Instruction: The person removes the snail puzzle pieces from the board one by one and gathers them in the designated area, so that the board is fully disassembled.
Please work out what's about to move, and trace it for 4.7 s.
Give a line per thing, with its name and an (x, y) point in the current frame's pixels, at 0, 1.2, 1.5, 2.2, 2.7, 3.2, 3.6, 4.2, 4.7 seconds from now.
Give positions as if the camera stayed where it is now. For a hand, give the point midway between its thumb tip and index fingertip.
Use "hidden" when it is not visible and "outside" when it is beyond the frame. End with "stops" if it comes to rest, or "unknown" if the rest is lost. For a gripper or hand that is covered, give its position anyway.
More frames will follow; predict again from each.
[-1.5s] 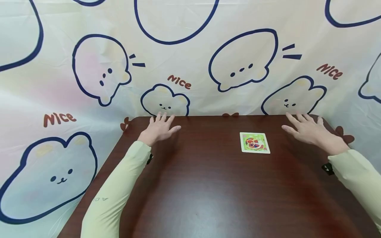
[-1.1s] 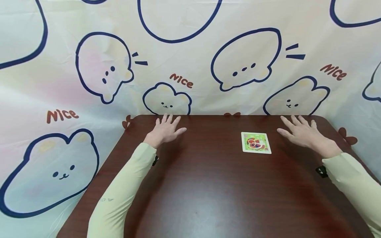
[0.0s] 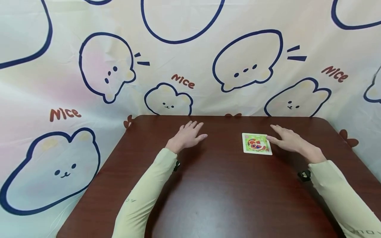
snail puzzle board: (257, 144) (257, 144) (256, 144) (254, 146) (249, 147) (245, 149) (240, 150) (233, 155) (231, 157)
green jigsaw piece: (247, 138) (247, 137) (248, 137) (244, 139) (240, 141) (236, 142) (231, 143) (225, 148) (222, 149)
green jigsaw piece: (254, 137) (254, 136) (253, 137) (251, 138) (246, 140) (242, 142) (237, 143) (231, 147) (228, 149)
green jigsaw piece: (260, 138) (260, 137) (259, 137) (257, 139) (252, 141) (248, 142) (243, 143) (236, 148) (234, 150)
left hand: (201, 129) (223, 135) (226, 138) (233, 145) (234, 146) (230, 149) (225, 152) (218, 156) (215, 158)
right hand: (265, 132) (258, 143) (258, 144) (255, 146) (251, 147) (246, 149) (241, 150) (235, 156) (233, 157)

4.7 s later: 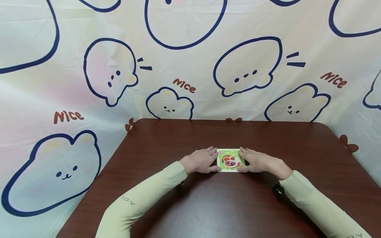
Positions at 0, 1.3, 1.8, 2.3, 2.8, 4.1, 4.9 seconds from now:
left hand: (216, 161) (214, 155) (217, 150) (219, 153) (217, 156) (218, 151) (218, 151)

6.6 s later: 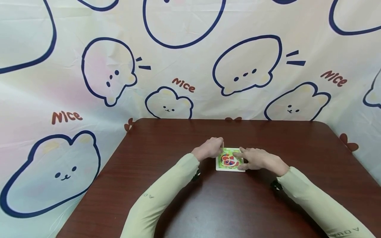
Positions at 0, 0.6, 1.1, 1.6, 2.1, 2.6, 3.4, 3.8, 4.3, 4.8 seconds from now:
green jigsaw piece: (221, 151) (218, 149) (208, 146) (198, 146) (183, 147) (175, 149) stops
left hand: (219, 150) (215, 146) (204, 143) (195, 144) (179, 145) (173, 148) (173, 149) (175, 148) (187, 142) (200, 141)

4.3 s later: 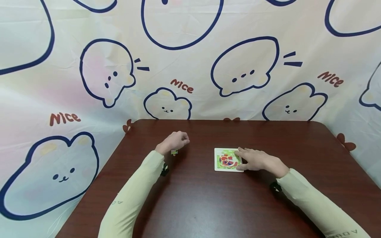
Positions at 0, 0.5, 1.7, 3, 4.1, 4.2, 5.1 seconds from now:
green jigsaw piece: (226, 152) (226, 152) (226, 152) (227, 153) (226, 151) (225, 150) (204, 147)
left hand: (185, 142) (199, 142) (222, 154) (223, 149) (223, 150) (223, 149) (199, 145)

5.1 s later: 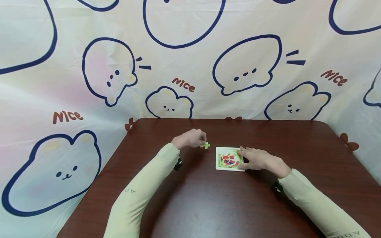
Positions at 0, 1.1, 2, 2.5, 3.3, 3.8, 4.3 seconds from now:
green jigsaw piece: (205, 145) (191, 149) stops
left hand: (201, 144) (186, 148) (188, 147) (198, 147) (223, 150) (231, 152) (231, 153)

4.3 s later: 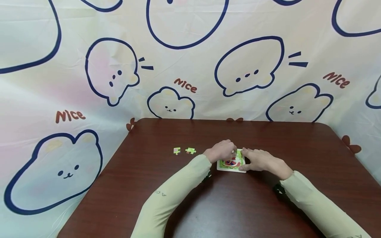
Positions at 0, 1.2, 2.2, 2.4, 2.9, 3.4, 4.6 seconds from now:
green jigsaw piece: (236, 153) (236, 152) (235, 152) (233, 151) (220, 148) (208, 150) (204, 152)
left hand: (232, 154) (233, 153) (233, 150) (229, 148) (216, 146) (206, 148) (201, 149)

